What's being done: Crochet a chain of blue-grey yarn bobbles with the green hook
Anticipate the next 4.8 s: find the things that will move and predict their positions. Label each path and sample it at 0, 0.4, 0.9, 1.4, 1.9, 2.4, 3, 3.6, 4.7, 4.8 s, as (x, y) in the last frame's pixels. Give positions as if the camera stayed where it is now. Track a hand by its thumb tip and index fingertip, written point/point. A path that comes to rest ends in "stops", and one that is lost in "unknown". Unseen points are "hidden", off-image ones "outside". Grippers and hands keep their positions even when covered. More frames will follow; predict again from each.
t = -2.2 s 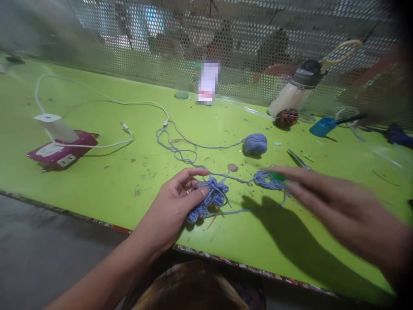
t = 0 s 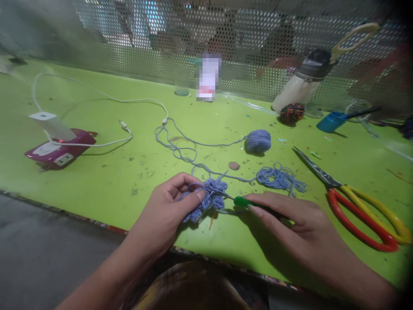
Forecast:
green crochet hook: (242, 201) (244, 201) (246, 202) (248, 203) (248, 195) (257, 192) (264, 187) (217, 200) (237, 188) (235, 194)
left hand: (208, 190)/(203, 191) (209, 189)/(202, 189) (211, 192)/(202, 189) (209, 190)/(202, 189) (207, 190)/(201, 189) (208, 189)/(200, 188) (211, 192)/(202, 188) (214, 200)/(206, 197) (210, 193)/(199, 196) (211, 193)/(199, 196)
right hand: (253, 209)/(242, 204) (262, 211)/(246, 201) unknown

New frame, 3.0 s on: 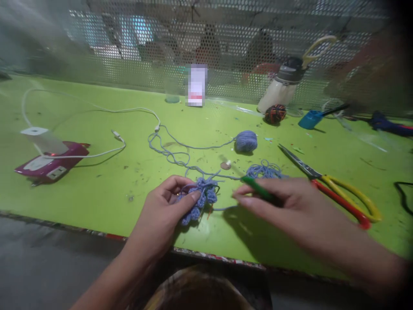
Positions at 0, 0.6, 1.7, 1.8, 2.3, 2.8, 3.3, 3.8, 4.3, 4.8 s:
green crochet hook: (250, 183) (210, 199) (225, 184) (224, 190) (206, 253) (230, 195) (235, 197) (233, 197) (237, 202) (240, 205)
left hand: (204, 191)/(195, 189) (207, 199)/(199, 196) (203, 192)/(193, 197) (203, 192)/(193, 196) (201, 191)/(193, 192) (202, 192)/(196, 190) (201, 191)/(195, 192) (209, 199)/(198, 192) (204, 198)/(199, 195) (208, 202)/(204, 196)
right hand: (243, 191)/(238, 197) (228, 202)/(227, 213) (217, 198)/(233, 224) (215, 205)/(232, 230) (219, 250)/(223, 257) (238, 200)/(233, 198) (244, 203)/(241, 205) (244, 202)/(242, 205) (252, 210)/(251, 210) (266, 218)/(272, 230)

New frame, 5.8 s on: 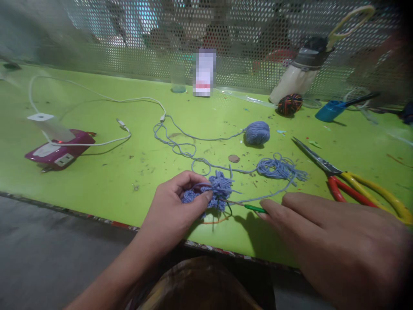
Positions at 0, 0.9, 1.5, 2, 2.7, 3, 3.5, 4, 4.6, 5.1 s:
green crochet hook: (252, 208) (252, 207) (252, 210) (251, 210) (246, 206) (246, 206) (249, 206) (246, 204) (245, 205) (239, 203)
left hand: (212, 191)/(210, 189) (214, 190)/(211, 188) (214, 192)/(212, 190) (213, 192)/(212, 190) (213, 190)/(208, 191) (214, 187)/(208, 190) (213, 187)/(209, 188) (221, 199)/(211, 189) (214, 189)/(212, 195) (212, 184)/(210, 196)
right hand: (280, 218)/(274, 227) (278, 222)/(266, 223) (276, 218)/(275, 231) (279, 218)/(273, 231) (262, 219)/(262, 227) (256, 218)/(253, 216) (262, 222)/(261, 222) (263, 217)/(259, 219) (260, 213)/(250, 214) (252, 210)/(243, 217)

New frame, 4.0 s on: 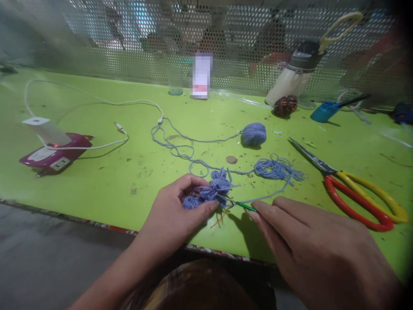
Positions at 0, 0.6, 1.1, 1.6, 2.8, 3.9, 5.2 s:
green crochet hook: (244, 205) (244, 206) (238, 204) (234, 202) hidden (248, 211) hidden
left hand: (219, 201)/(209, 191) (212, 191)/(211, 197) (210, 186)/(208, 198) (206, 184)/(204, 194) (207, 184)/(205, 195) (205, 184)/(204, 195) (209, 190)/(211, 201)
right hand: (261, 217)/(258, 220) (259, 214)/(248, 215) (250, 211)/(242, 219) (244, 212)/(242, 223) unknown

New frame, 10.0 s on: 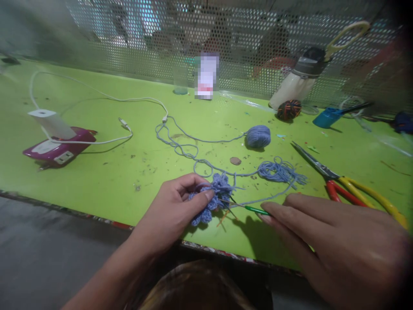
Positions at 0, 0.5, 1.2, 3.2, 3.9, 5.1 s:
blue-grey crocheted bobble chain: (215, 196) (213, 193) (219, 196) (228, 229) (229, 224) (218, 213)
green crochet hook: (250, 205) (246, 206) (238, 211) hidden (299, 246) (234, 193)
left hand: (217, 191)/(213, 195) (217, 189)/(211, 191) (221, 193)/(222, 189) (224, 224)/(236, 225) (222, 217)/(230, 219) (218, 201)/(217, 205)

